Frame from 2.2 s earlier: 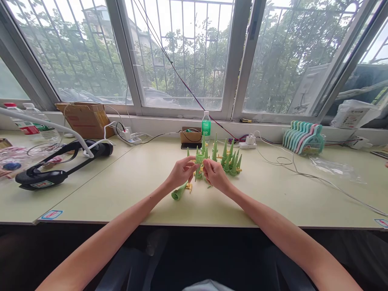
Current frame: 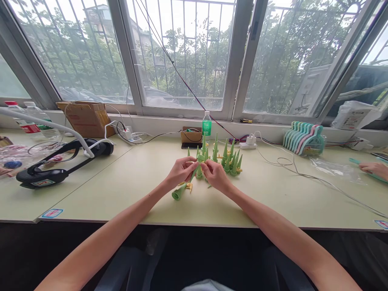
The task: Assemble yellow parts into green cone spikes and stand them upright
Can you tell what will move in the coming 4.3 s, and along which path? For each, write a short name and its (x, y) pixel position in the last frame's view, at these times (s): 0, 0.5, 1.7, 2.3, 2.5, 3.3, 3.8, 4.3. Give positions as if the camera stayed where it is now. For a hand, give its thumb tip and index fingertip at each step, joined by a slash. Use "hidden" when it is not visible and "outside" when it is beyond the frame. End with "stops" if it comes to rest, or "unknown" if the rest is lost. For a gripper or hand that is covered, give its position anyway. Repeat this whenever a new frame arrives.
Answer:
green cone spike: (199, 163) (194, 168) (194, 169) (196, 165) (198, 163) (197, 175) stops
left hand: (201, 163)/(199, 166) (199, 161)/(197, 163) (200, 162)/(200, 164) (194, 161)/(201, 164) (199, 164)/(198, 168) (202, 171)/(193, 176) (202, 172)/(192, 177) (197, 160)/(193, 173)

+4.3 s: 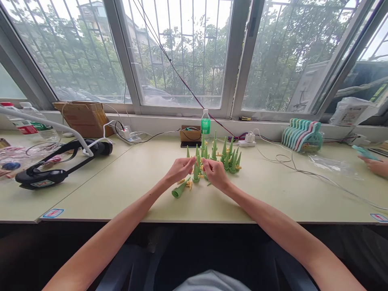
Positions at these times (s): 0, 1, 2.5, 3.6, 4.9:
green cone spike: (196, 174) (196, 174) (196, 174) (196, 174) (191, 166)
small yellow plastic part: (201, 166) (201, 167) (200, 158) stops
left hand: (196, 159)/(193, 171) (191, 172)/(190, 174) (197, 161)/(195, 164) (194, 154)/(193, 159) (197, 158)/(190, 166)
right hand: (203, 159)/(207, 172) (202, 160)/(206, 173) (204, 159)/(201, 157) (205, 160)/(205, 163) (203, 162)/(205, 166)

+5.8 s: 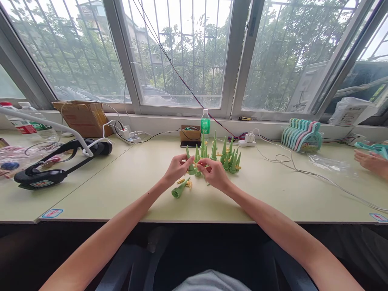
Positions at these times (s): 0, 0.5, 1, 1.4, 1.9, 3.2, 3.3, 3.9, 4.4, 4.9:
right hand: (198, 166)/(197, 167) (197, 165)/(205, 176) (196, 168)/(197, 170) (197, 165)/(200, 171) (197, 166)/(202, 175) (196, 169)/(198, 169) (197, 168)/(199, 170) (197, 167)/(201, 173) (197, 168)/(201, 173) (197, 167)/(204, 176)

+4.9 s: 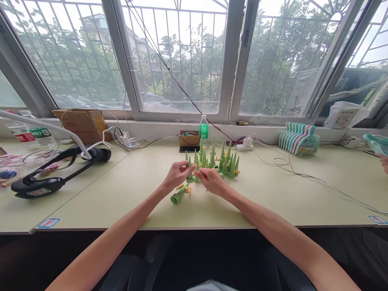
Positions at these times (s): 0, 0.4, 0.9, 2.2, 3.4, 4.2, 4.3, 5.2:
green cone spike: (190, 171) (189, 170) (175, 155) (196, 152) stops
left hand: (198, 167)/(192, 173) (195, 164)/(190, 172) (183, 154)/(181, 160) (202, 153)/(193, 158) (191, 177)/(185, 180) (190, 184)/(183, 186) (190, 183)/(183, 186) (189, 171)/(184, 176)
right hand: (196, 173)/(204, 181) (192, 175)/(205, 182) (190, 183)/(203, 188) (190, 183)/(203, 188) (196, 192)/(207, 196) (198, 187)/(206, 193) (198, 187)/(206, 193) (194, 197)/(190, 192)

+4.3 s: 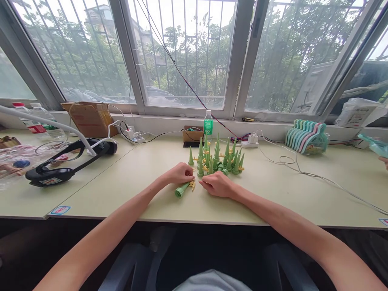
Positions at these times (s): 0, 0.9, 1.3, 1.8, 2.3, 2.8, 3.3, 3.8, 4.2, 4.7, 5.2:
green cone spike: (182, 190) (188, 193) (189, 193) (191, 190) (193, 189) (197, 179) stops
small yellow plastic peg: hidden (181, 184) (181, 184) (181, 181) (185, 173) hidden hidden hidden hidden hidden hidden
left hand: (193, 178)/(187, 180) (192, 166)/(188, 171) (191, 171)/(186, 170) (189, 183)/(188, 172) (190, 176)/(187, 170) (195, 165)/(191, 168) (199, 177)/(195, 178) (199, 177)/(198, 178) (199, 177)/(197, 177) (199, 177)/(196, 180) (201, 178)/(196, 181)
right hand: (201, 182)/(210, 188) (198, 191)/(194, 187) (197, 192)/(191, 189) (199, 188)/(195, 188) (201, 187)/(197, 186) (203, 176)/(198, 174) (204, 175)/(198, 168) (201, 185)/(208, 186) (202, 188)/(207, 187) (203, 184)/(208, 186) (203, 181)/(209, 185)

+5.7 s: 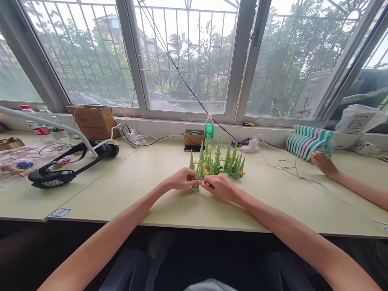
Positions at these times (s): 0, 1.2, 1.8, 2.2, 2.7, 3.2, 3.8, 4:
small yellow plastic part: (202, 183) (202, 179) (203, 182) (203, 183) (203, 182) (205, 175) stops
left hand: (202, 183)/(197, 187) (201, 180)/(198, 185) (201, 182)/(200, 185) (202, 185)/(201, 187) (203, 185)/(202, 186) (200, 172)/(198, 172) (202, 178)/(202, 180) (202, 180)/(200, 180)
right hand: (203, 184)/(210, 189) (202, 184)/(203, 181) (203, 183)/(205, 186) (203, 184)/(208, 188) (204, 182)/(210, 189) (207, 175)/(208, 180) stops

